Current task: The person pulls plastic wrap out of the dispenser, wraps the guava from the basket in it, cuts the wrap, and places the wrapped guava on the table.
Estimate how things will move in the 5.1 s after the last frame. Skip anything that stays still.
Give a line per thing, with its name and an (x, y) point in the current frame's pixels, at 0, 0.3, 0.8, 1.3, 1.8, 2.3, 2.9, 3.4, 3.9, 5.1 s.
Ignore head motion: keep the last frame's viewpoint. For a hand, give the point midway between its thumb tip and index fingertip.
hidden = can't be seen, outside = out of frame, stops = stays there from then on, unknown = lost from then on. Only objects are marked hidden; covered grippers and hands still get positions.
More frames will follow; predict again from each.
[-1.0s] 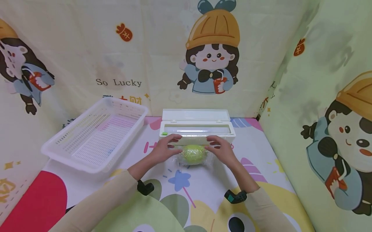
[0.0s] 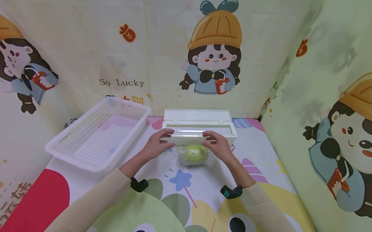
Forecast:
clear plastic wrap sheet: (192, 145) (192, 145) (190, 145) (188, 145) (187, 145) (184, 147) stops
small green slide cutter: (167, 133) (167, 133) (167, 133) (167, 133) (167, 133) (167, 133) (167, 133) (167, 133) (172, 134) (174, 134)
left hand: (174, 139) (170, 137) (167, 135) (166, 135) (165, 134) (165, 134) (164, 134) (163, 135) (168, 137) (170, 138)
right hand: (202, 139) (200, 138) (196, 137) (193, 136) (190, 136) (186, 135) (181, 135) (180, 137) (180, 137) (175, 135)

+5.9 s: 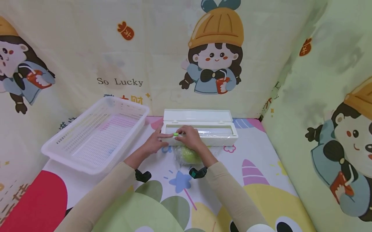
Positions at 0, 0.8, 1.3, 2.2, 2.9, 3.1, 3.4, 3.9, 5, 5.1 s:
left hand: (169, 139) (171, 138) (170, 134) (179, 136) stops
right hand: (174, 137) (175, 136) (180, 134) (181, 135) (183, 135) (185, 135) (188, 135) (195, 135) (209, 135) (211, 135)

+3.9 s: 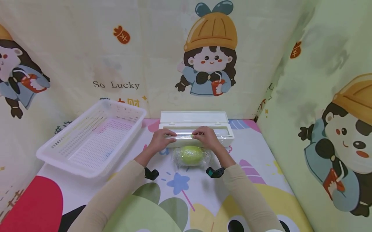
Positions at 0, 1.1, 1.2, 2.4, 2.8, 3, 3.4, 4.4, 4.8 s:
clear plastic wrap sheet: (189, 147) (189, 147) (189, 147) (189, 147) (192, 147) (192, 147) (195, 146) (194, 155) (192, 156)
left hand: (175, 138) (175, 138) (175, 139) (175, 139) (174, 138) (173, 138) (172, 140) (180, 151) (184, 156)
right hand: (192, 137) (206, 136) (208, 136) (232, 137) (226, 137) (225, 138) (225, 138) (209, 149) (200, 157)

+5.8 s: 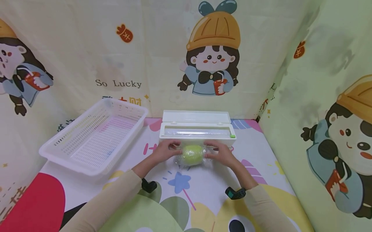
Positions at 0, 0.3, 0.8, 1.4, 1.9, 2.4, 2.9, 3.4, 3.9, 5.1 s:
green guava: (192, 155) (192, 156) (193, 157) (192, 155) (195, 151) (198, 149) (198, 147) (195, 150) (196, 147) (196, 146)
clear plastic wrap sheet: (192, 153) (192, 155) (193, 155) (191, 154) (192, 151) (193, 148) (194, 146) (191, 149) (193, 146) (192, 144)
right hand: (204, 150) (201, 154) (200, 155) (194, 156) (198, 151) (202, 149) (202, 148) (198, 151) (199, 148) (198, 146)

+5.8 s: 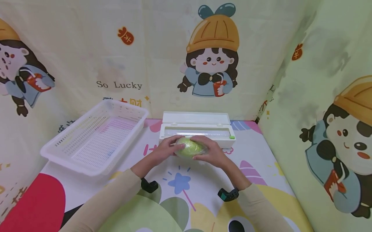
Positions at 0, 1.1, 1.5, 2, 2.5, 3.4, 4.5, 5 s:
right hand: (191, 150) (197, 145) (197, 144) (197, 146) (194, 148) (193, 147) (196, 145) (196, 145)

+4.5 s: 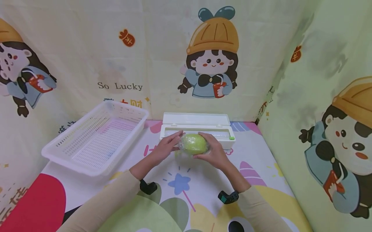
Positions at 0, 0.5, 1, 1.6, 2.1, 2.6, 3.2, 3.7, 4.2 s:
left hand: (182, 136) (185, 140) (183, 140) (187, 143) (190, 144) (189, 142) (190, 143) (189, 138) (190, 136)

